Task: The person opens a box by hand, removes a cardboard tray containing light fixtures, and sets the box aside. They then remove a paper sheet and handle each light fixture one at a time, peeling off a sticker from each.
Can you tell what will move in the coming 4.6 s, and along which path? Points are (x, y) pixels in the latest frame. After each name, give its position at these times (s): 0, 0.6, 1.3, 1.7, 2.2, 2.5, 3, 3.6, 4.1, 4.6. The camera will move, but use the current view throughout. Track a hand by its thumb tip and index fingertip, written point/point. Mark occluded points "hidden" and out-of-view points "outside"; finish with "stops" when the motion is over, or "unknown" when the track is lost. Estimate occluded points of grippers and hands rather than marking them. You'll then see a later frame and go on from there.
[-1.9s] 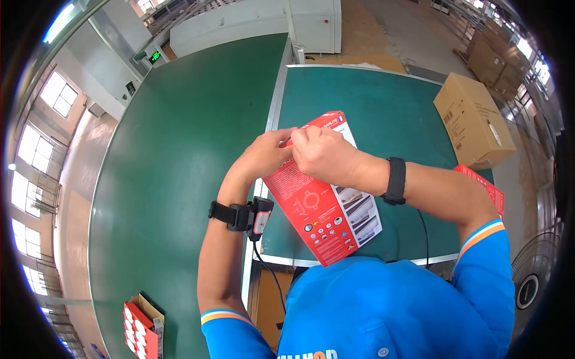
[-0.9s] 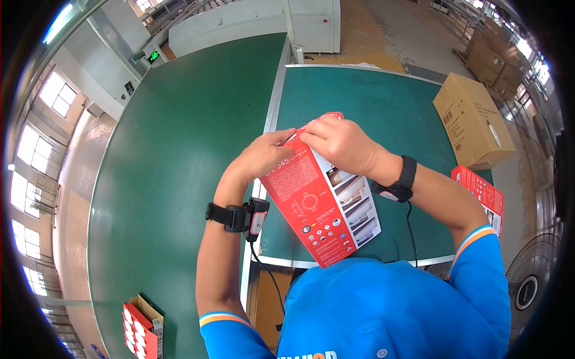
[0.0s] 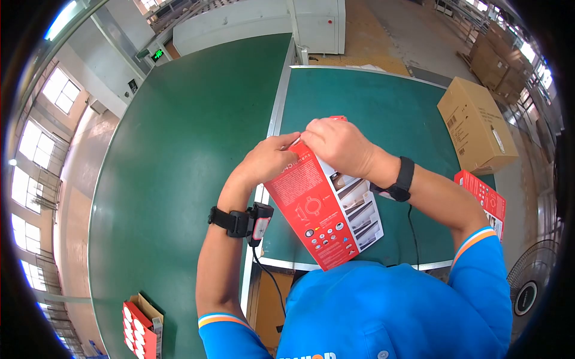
right hand: (314, 145)/(312, 140) (323, 155)/(316, 146) (313, 156)/(311, 150) (304, 153)/(303, 145) (320, 144)/(317, 141) (315, 154)/(313, 148) (313, 150)/(311, 145) (314, 146)/(312, 142) (315, 146)/(315, 142) (311, 144)/(313, 137)

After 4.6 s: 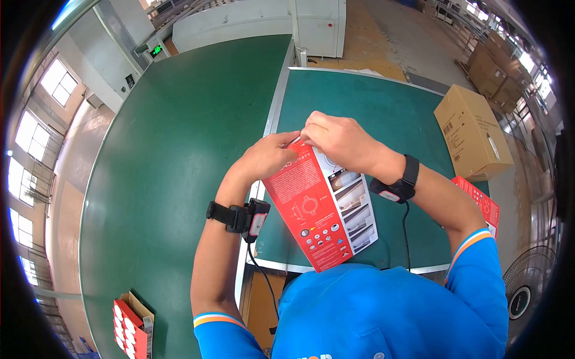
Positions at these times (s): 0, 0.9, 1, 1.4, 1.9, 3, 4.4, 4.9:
red Xanlite product box: (322, 197) (322, 197) (322, 197) (324, 196) (329, 193) (329, 190) (347, 166) (364, 164)
left hand: (293, 156)/(301, 138) (294, 157)/(302, 137) (295, 157)/(304, 137) (308, 144)/(306, 139) (309, 133)/(307, 134) (314, 137)/(311, 136) (335, 193)/(326, 139) (357, 201)/(350, 147)
right hand: (310, 145)/(312, 137) (307, 140)/(312, 135) (307, 139)/(311, 133) (310, 130)/(310, 126) (328, 145)/(322, 138) (326, 162)/(324, 146) (351, 168)/(377, 123) (370, 168)/(383, 129)

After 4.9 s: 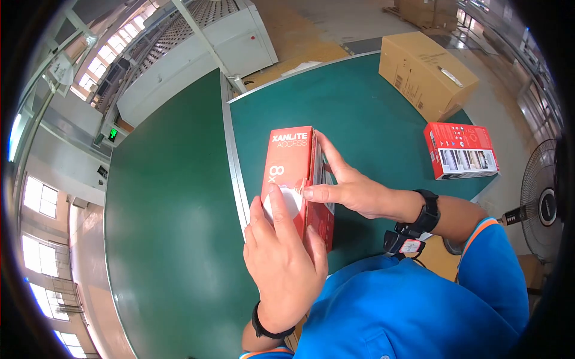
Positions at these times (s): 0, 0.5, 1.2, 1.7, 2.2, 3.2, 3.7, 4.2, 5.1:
red Xanlite product box: (301, 188) (284, 187) (296, 199) (305, 203) (314, 204) (321, 203) (327, 206) (316, 208) (330, 229)
left hand: (307, 226)/(271, 188) (282, 225)/(259, 190) (290, 219)/(277, 204) (298, 216)/(293, 209) (310, 223)/(306, 217) (313, 229)/(314, 224) (319, 237)/(319, 231) (306, 226)/(302, 221) (324, 244)/(322, 241)
right hand: (305, 191)/(315, 135) (311, 202)/(306, 152) (319, 190)/(306, 181) (320, 202)/(316, 192) (336, 227)/(336, 203) (337, 239)/(348, 223) (344, 251)/(355, 231) (343, 264)/(345, 246) (353, 224)/(313, 221)

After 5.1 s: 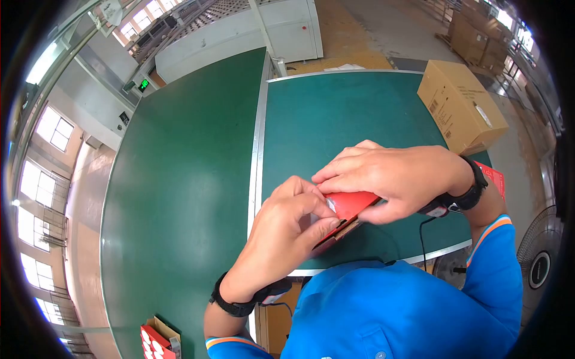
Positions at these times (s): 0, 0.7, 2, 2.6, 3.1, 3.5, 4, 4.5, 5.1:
red Xanlite product box: (341, 211) (343, 222) (321, 218) (318, 197) (318, 193) (313, 194) (308, 193) stops
left hand: (332, 224)/(330, 220) (341, 245)/(336, 212) (319, 204)/(330, 151) (341, 176)/(340, 158) (345, 197)/(338, 191) (340, 191)/(335, 193) stops
right hand: (363, 212)/(328, 199) (349, 232)/(337, 199) (372, 168)/(355, 159) (520, 272)/(507, 272) (375, 221)/(368, 224) (360, 222)/(362, 214) (351, 188)/(353, 163) (345, 175)/(338, 162) (349, 165)/(339, 160)

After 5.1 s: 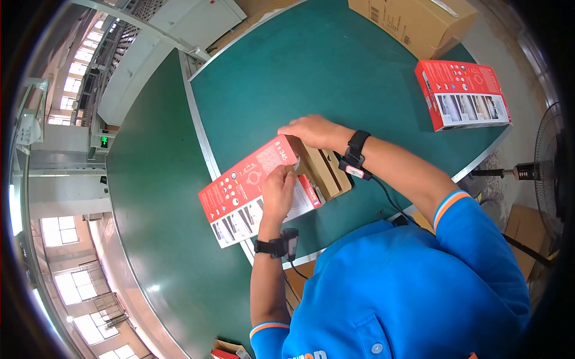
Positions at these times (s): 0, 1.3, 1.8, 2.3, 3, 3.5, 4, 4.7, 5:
red Xanlite product box: (261, 190) (255, 194) (254, 193) (234, 177) (210, 117) (233, 131) (260, 105) (250, 108) (252, 106)
cardboard tray of light fixtures: (310, 172) (316, 168) (317, 164) (330, 168) (367, 166) (355, 167) stops
white paper sheet: hidden hidden hidden (308, 163) (348, 160) (339, 158) (339, 135) (272, 106) (270, 107)
left hand: (292, 172)/(291, 177) (286, 179)/(285, 175) (217, 230)/(222, 229) (187, 202)/(190, 204) (179, 164)/(188, 161) (198, 179)/(203, 176) (215, 146)/(216, 146) (240, 151)/(237, 157) (248, 131)/(255, 142)
right hand: (295, 135)/(282, 135) (332, 177)/(330, 173) (316, 175)/(323, 165) (375, 164)/(383, 153) (436, 170)/(442, 160) (374, 155)/(380, 133) (373, 128)/(363, 118) (285, 89)/(294, 82) (299, 109)/(307, 99)

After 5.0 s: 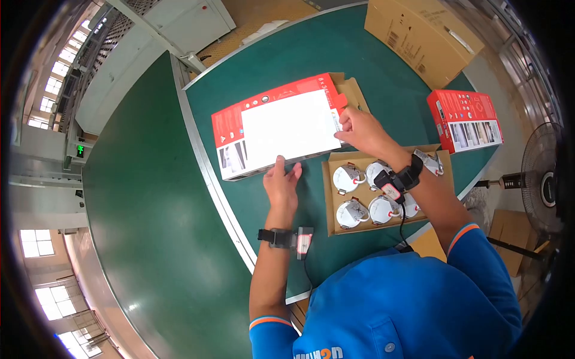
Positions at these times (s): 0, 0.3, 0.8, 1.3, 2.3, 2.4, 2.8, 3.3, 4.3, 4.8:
red Xanlite product box: (280, 126) (265, 120) (267, 119) (259, 118) stops
cardboard tray of light fixtures: (386, 190) (386, 190) (386, 190) (389, 189) (360, 193) (359, 198) (364, 196) (367, 195) stops
white paper sheet: (289, 127) (273, 120) (271, 118) (265, 115) stops
left hand: (276, 155)/(280, 166) (259, 145)/(267, 155) (273, 160)/(276, 165) (330, 209)/(323, 210) (321, 258)/(310, 247) (327, 249)/(314, 234) (344, 248)/(337, 226) (350, 245)/(333, 222) (357, 270)/(360, 252) (372, 264)/(380, 250)
right hand: (338, 134)/(345, 124) (316, 139)/(321, 124) (345, 135)/(343, 124) (446, 183)/(450, 170) (396, 208)/(400, 188) (388, 222)/(395, 199) (392, 236)/(404, 207) (386, 225)/(402, 201) (386, 244)/(402, 213) (386, 243)/(401, 215)

